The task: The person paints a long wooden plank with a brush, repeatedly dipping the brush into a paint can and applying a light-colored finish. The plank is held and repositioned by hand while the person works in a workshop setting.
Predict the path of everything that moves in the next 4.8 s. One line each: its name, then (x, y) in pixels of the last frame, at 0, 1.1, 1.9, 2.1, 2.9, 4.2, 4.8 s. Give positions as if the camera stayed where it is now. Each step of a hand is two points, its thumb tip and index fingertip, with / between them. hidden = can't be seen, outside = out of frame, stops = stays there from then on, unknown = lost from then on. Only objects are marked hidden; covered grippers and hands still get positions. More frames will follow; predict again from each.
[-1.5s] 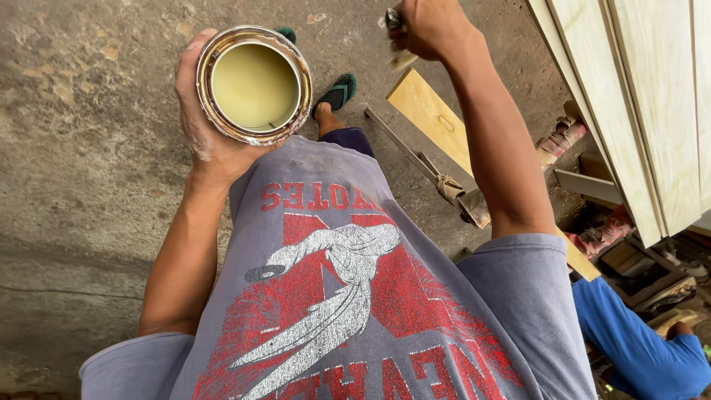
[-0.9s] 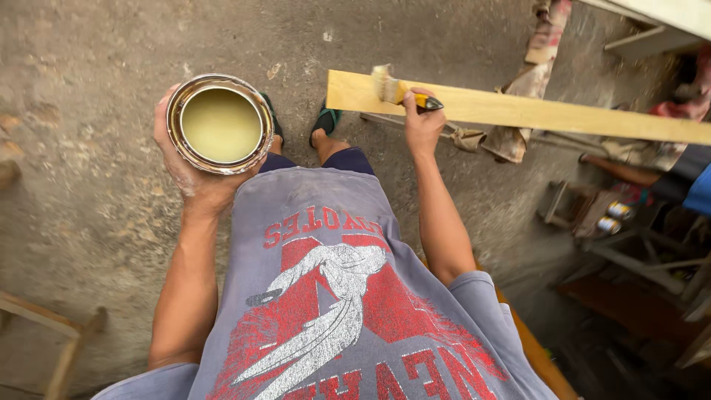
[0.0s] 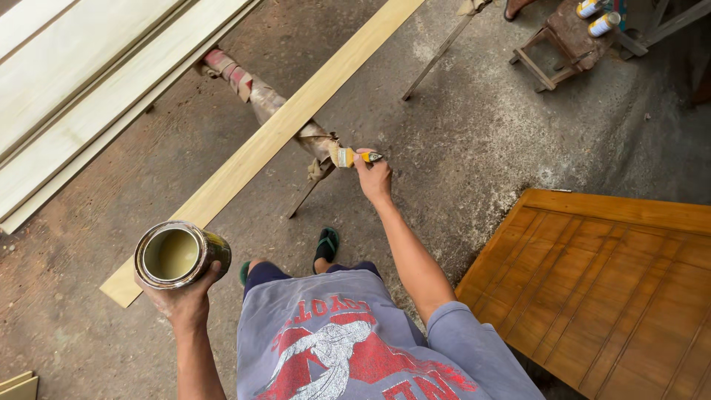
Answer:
open paint can: (180, 256) (232, 216) (249, 214) (247, 214) (281, 214) (301, 166) (300, 167)
yellow-handled paintbrush: (353, 158) (333, 126) outside outside outside outside outside
left hand: (220, 262)/(150, 253) (271, 217)/(203, 214) (287, 216)/(224, 216) (289, 219)/(223, 218) (316, 209)/(256, 216) (336, 159)/(284, 165) (337, 159)/(280, 176)
right hand: (360, 158)/(363, 153) (336, 127)/(337, 120) outside outside outside outside outside

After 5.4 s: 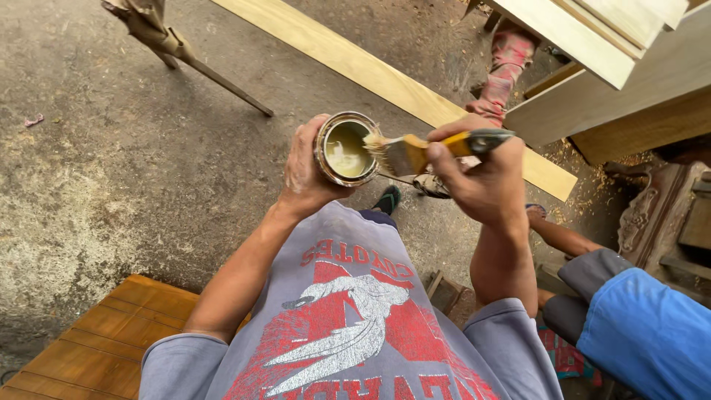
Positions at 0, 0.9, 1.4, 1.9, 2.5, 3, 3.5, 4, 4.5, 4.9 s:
open paint can: (348, 150) (320, 139) (320, 133) (325, 117) outside outside outside stops
yellow-handled paintbrush: (431, 149) (346, 112) (370, 111) (405, 103) (459, 95) (479, 177) (484, 163) (488, 162) (541, 216) (529, 243)
long narrow wooden plank: (367, 71) (367, 71) (367, 71) (367, 71) (367, 71) (367, 71) (367, 71) (367, 71) (341, 127) (337, 129)
left hand: (358, 182)/(323, 120) (346, 175)/(307, 109) (343, 173)/(304, 105) (344, 160)/(300, 91) (378, 55)/outside outside outside outside (357, 122)/(374, 100) (342, 122)/(357, 110)
right hand: (435, 146)/(440, 143) (335, 118)/(350, 115) (361, 104)/(374, 106) (401, 93)/(407, 95) (481, 102)/(475, 100) (499, 187)/(493, 183) (505, 176)/(498, 173) (508, 170)/(499, 170) (555, 237)/(545, 229) (545, 265)/(533, 255)

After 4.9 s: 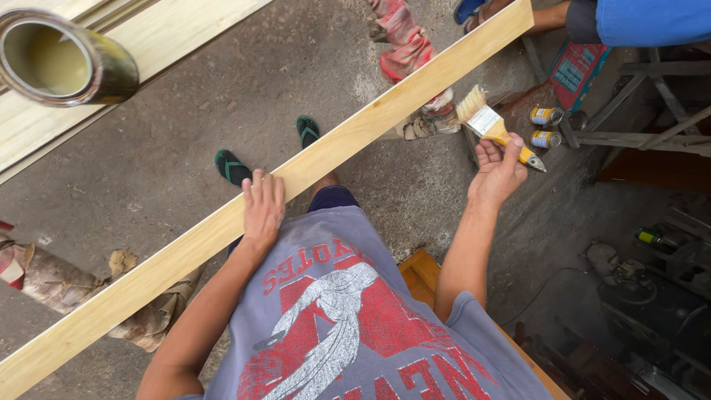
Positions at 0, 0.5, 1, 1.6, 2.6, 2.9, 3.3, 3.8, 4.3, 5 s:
yellow-handled paintbrush: (495, 130) (535, 98) (557, 35) (457, 99) (541, 18) (454, 87) (385, 149) (257, 202) (288, 167) (330, 123)
long narrow wooden plank: (283, 183) (286, 169) (302, 170) (307, 168) (314, 145) (319, 147) (292, 170) (210, 218) (187, 216) (236, 166)
left hand: (277, 197)/(276, 179) (230, 214)/(227, 206) (228, 225)/(224, 222) (241, 218)/(240, 215) (242, 205)/(244, 203) (249, 198)/(251, 199) (260, 194)/(258, 180) (197, 223)/(194, 218) (184, 214)/(186, 205) (181, 203)/(180, 199)
right hand: (522, 140)/(509, 133) (556, 102)/(540, 98) (571, 33)/(565, 31) (465, 98)/(464, 95) (550, 20)/(548, 19) (461, 93)/(464, 88) (395, 154)/(396, 145) (275, 204)/(268, 194) (296, 174)/(285, 165) (333, 133)/(336, 122)

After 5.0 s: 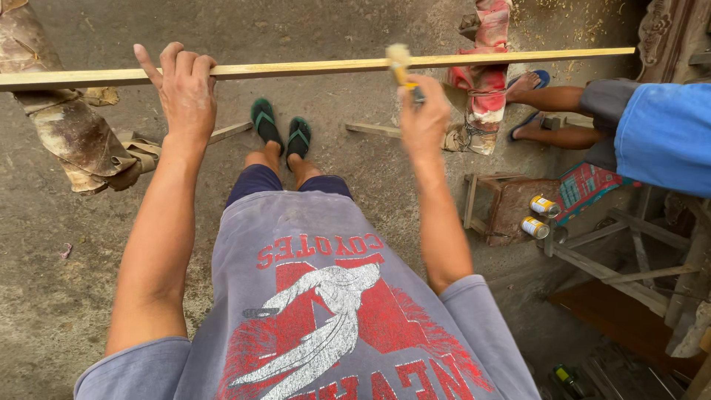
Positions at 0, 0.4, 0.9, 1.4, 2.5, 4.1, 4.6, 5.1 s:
yellow-handled paintbrush: (404, 76) (363, 83) (336, 74) (158, 70) (235, 71) hidden hidden hidden
long narrow wooden plank: (289, 69) (278, 72) (193, 68) (163, 64) (259, 61) (238, 75) (236, 72) (224, 63)
left hand: (206, 81)/(209, 76) (200, 73)/(210, 68) (114, 71)/(104, 31) (7, 69)/(21, 70) outside/(10, 75) (31, 72)/(36, 69) (38, 74)/(45, 70) (27, 67)/(30, 57)
right hand: (403, 87)/(410, 78) (365, 98)/(372, 85) (340, 87)/(347, 76) (180, 89)/(176, 69) (251, 88)/(260, 79) unknown

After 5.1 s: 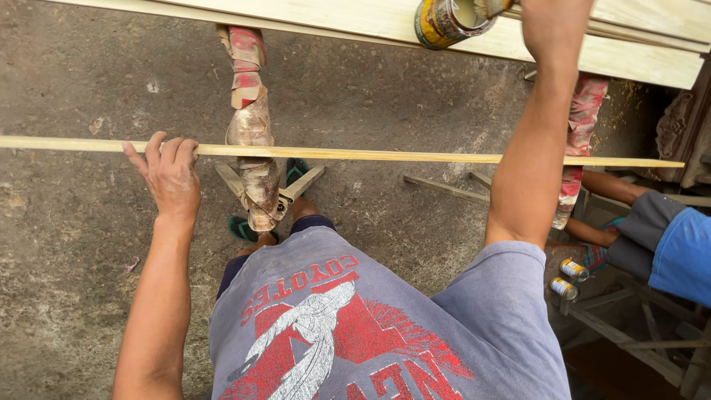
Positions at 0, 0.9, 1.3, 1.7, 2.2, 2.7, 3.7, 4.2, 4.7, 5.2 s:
yellow-handled paintbrush: hidden (210, 169) (197, 149) outside outside outside (196, 200) (328, 198) (269, 200) outside
long narrow wooden plank: (333, 154) (322, 140) (292, 121) (209, 137) (218, 146) (238, 149) (322, 164) (306, 157) (289, 155) (240, 155)
left hand: (188, 157)/(193, 150) (187, 172)/(191, 158) outside outside outside outside outside outside outside outside

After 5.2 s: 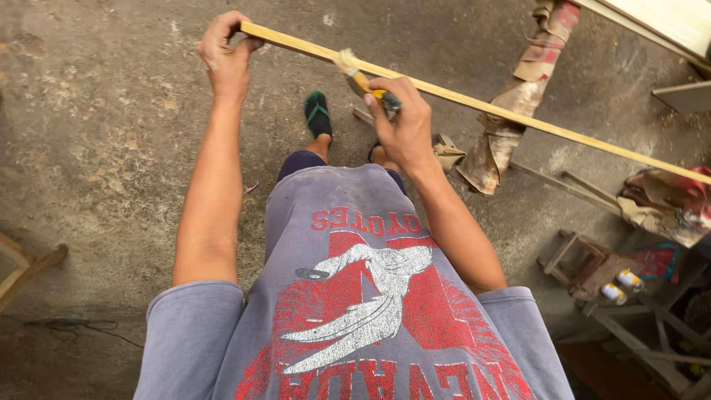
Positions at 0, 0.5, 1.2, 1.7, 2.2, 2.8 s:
yellow-handled paintbrush: (364, 84) (421, 85) (527, 262) (512, 286) (505, 286) (596, 295)
long narrow wooden plank: (483, 107) (498, 126) (481, 88) (506, 35) stops
left hand: (258, 39)/(250, 24) (265, 31)/(258, 14) (292, 30)/(284, 11) outside (547, 79)/(534, 79) outside
right hand: (372, 98)/(378, 86) (418, 101)/(427, 89) (534, 263)/(538, 263) (518, 287)/(520, 287) (514, 294)/(510, 290) (603, 307)/(598, 303)

